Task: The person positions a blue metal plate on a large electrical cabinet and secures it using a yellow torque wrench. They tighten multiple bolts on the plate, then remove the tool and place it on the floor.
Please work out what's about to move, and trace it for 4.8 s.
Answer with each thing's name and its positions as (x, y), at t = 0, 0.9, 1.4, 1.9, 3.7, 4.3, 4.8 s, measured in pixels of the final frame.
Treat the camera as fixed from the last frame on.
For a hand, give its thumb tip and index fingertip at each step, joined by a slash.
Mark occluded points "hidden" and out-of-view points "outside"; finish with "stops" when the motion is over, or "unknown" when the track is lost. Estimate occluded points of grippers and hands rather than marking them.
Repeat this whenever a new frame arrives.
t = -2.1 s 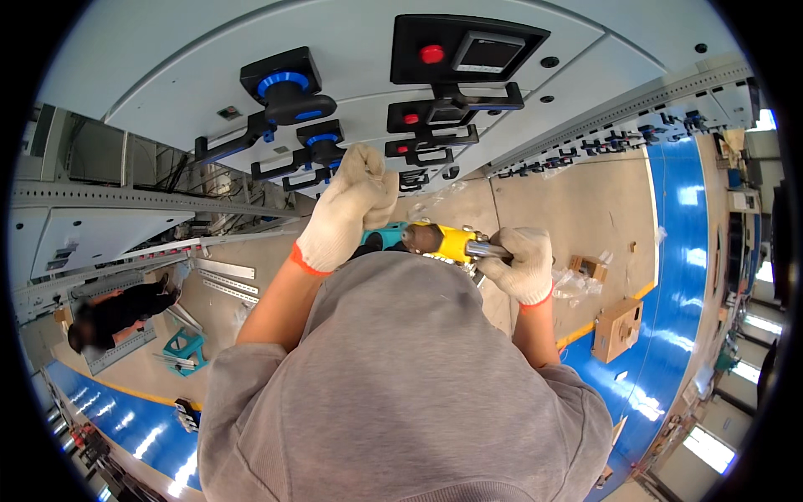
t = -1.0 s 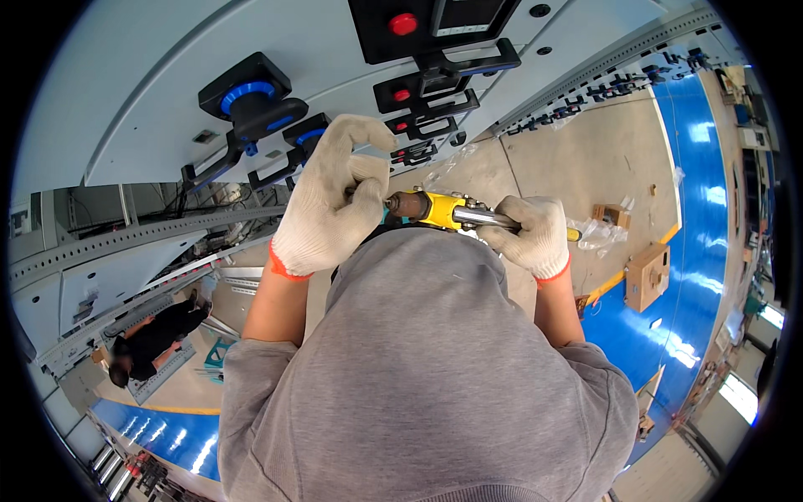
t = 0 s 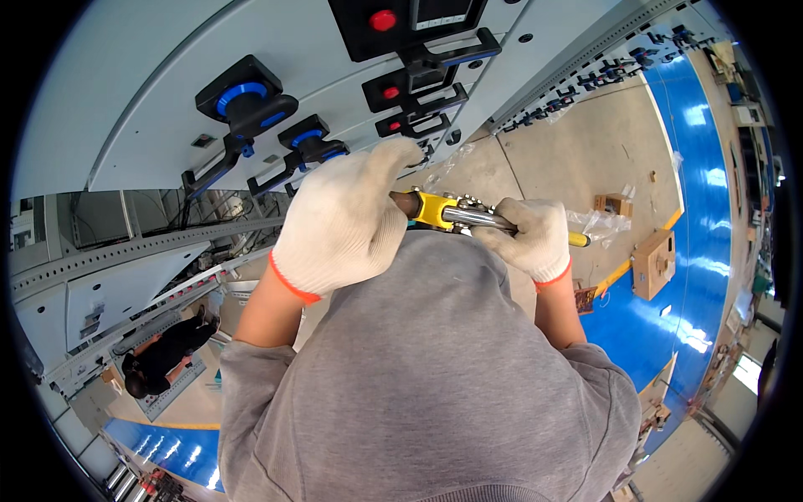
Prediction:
yellow long-handled rivet gun: (434, 210) (516, 157) (455, 89) (362, 2) hidden (373, 13) outside
small silver rivet: hidden (554, 108) outside outside hidden outside outside
left hand: (372, 200)/(403, 153) (366, 196)/(361, 193) (247, 229)/(234, 229) (224, 226)/(218, 237) (107, 348)/(126, 341) (132, 271)/(147, 263) (174, 269)/(198, 283)
right hand: (482, 227)/(505, 225) (539, 186)/(539, 181) (621, 146)/(628, 145) (571, 82)/(614, 92) unknown

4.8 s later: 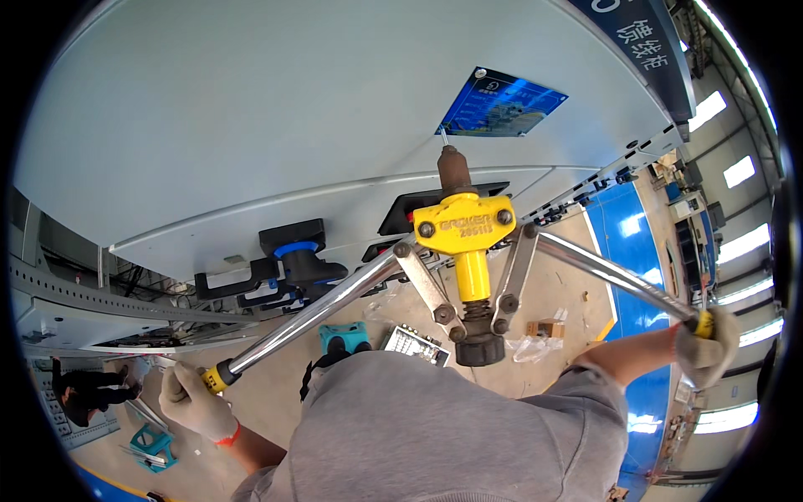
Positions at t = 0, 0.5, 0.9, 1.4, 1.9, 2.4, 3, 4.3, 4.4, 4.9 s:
yellow long-handled rivet gun: (464, 226) (483, 215) (497, 220) (501, 303) (527, 281) (498, 245) (492, 211) (528, 261) (513, 239) (516, 243)
small silver rivet: (444, 137) hidden hidden hidden hidden hidden (457, 139) (496, 166) (500, 169) (471, 153)
left hand: (176, 362)/(198, 381) (179, 410)/(197, 409) (93, 439)/(96, 426) (128, 499)/(124, 467) outside/(132, 484) outside/(144, 480) (113, 467)/(112, 453) (112, 445)/(132, 434) (113, 458)/(129, 444) (127, 446)/(149, 436)
right hand: (723, 344)/(718, 312) (771, 282)/(754, 258) (733, 280)/(720, 262) (711, 296)/(696, 272) (707, 315)/(697, 280) (702, 299)/(692, 271) (718, 275)/(704, 264) (714, 283)/(705, 273) (714, 293)/(707, 277) (714, 288)/(702, 267)

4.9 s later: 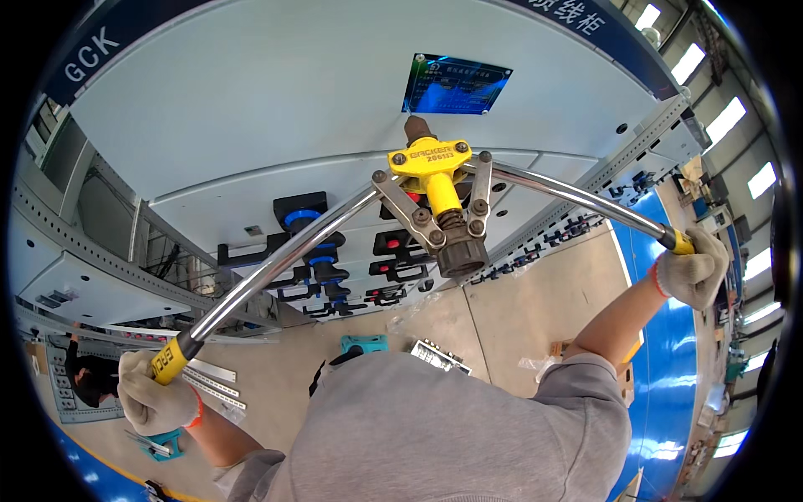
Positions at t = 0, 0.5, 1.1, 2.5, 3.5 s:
yellow long-handled rivet gun: (429, 159) (423, 179) (383, 199) (422, 173) (384, 198)
small silver rivet: (410, 113) (410, 117) (394, 128) (407, 118) (402, 123)
left hand: (122, 368)/(146, 368) (214, 343)/(208, 338) (177, 274)/(147, 268) (232, 320)/(223, 311) (135, 265)/(132, 256)
right hand: (711, 252)/(698, 237) (706, 282)/(718, 280) (540, 284)/(542, 287) unknown

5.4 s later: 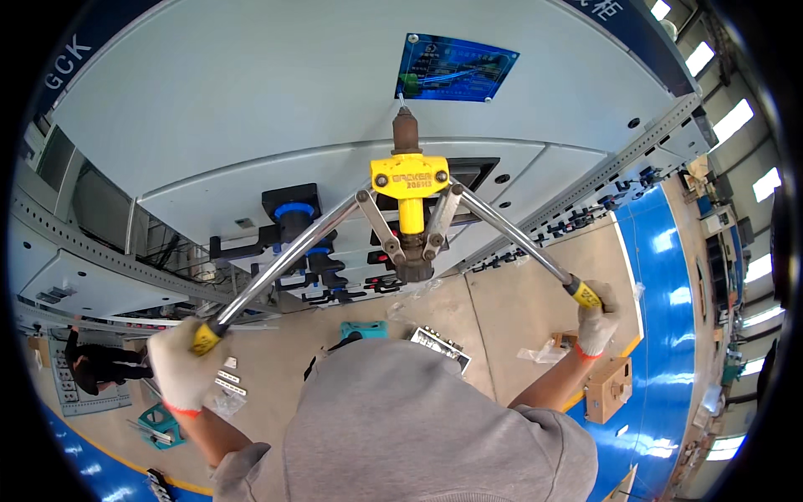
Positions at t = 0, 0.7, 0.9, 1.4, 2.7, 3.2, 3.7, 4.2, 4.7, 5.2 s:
yellow long-handled rivet gun: (409, 177) (395, 226) (403, 249) (402, 317) (400, 353) (439, 331) (483, 356) (467, 357) (489, 365) (487, 358)
small silver rivet: (401, 100) (388, 123) (390, 134) hidden hidden hidden (498, 330) (482, 333) (502, 342) (506, 330)
left hand: (219, 339)/(202, 335) (226, 372)/(212, 376) (245, 370)/(235, 371) (341, 357)/(330, 349) (391, 363)/(377, 356) (392, 354)/(376, 352) (388, 358)/(373, 354) (385, 361)/(369, 353) (420, 361)/(410, 354) (513, 336)/(511, 343)
right hand: (587, 301)/(586, 288) (574, 348)/(590, 341) (560, 336)/(573, 331) (461, 332)/(470, 342) (433, 353)/(428, 344) (458, 378)/(460, 389) (519, 403)/(519, 415) (498, 415)/(503, 424) (535, 433)/(536, 437) (541, 427)/(544, 431)

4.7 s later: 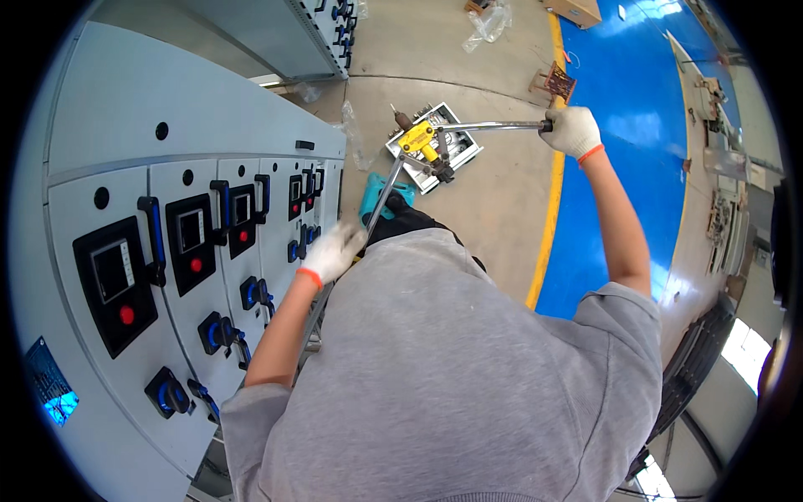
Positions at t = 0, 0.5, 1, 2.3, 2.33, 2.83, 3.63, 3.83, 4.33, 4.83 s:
yellow long-handled rivet gun: (417, 137) (403, 139) (408, 141) (399, 165) (403, 165) (488, 71) (508, 255) (499, 265) (540, 250) (543, 262)
small silver rivet: (393, 108) (372, 105) (348, 102) hidden hidden hidden hidden hidden hidden hidden
left hand: (362, 234)/(358, 232) (372, 111)/(386, 111) (335, 104)/(349, 97) (355, 245)/(348, 247) (358, 246)/(350, 247) (345, 235)/(341, 232) (309, 249)/(313, 257) (314, 291)/(319, 298) (326, 189)/(323, 204) (469, 196)/(461, 198)
right hand: (547, 128)/(554, 129) (543, 120)/(552, 119) (537, 129)/(546, 128) (484, 205)/(491, 206) (484, 208)/(491, 210) (456, 169)/(460, 178) (487, 250)/(486, 257) (483, 259)/(484, 267) (506, 274)/(506, 282) (505, 284)/(500, 287)

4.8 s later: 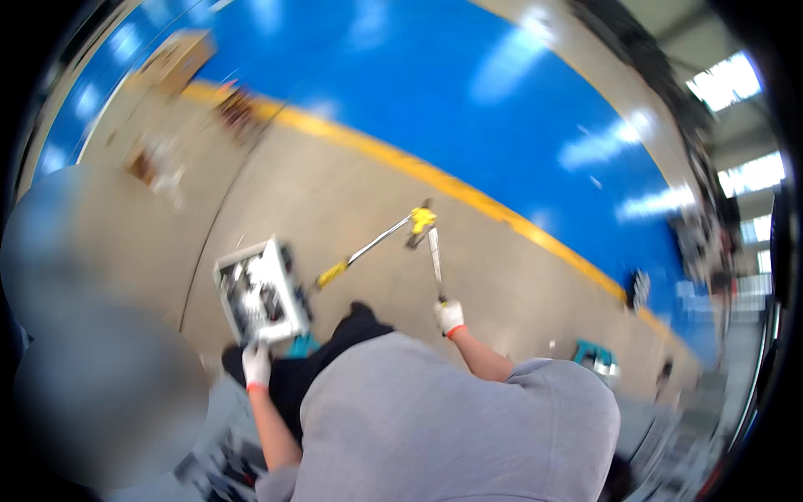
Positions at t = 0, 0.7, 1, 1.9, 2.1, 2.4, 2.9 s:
yellow long-handled rivet gun: (423, 220) (484, 99) (432, 56) (177, 37) (140, 35) (118, 53) (87, 65)
left hand: (263, 341)/(266, 349) (251, 228)/(259, 235) (230, 225)/(245, 225) (187, 215)/(193, 214) (155, 198)/(163, 196) (106, 103)/(109, 104) (104, 52)/(103, 53)
right hand: (435, 299)/(438, 307) (416, 171)/(416, 178) (393, 124)/(390, 128) (196, 61)/(199, 59) (146, 75)/(147, 74) (125, 80)/(125, 80) (111, 66)/(111, 69)

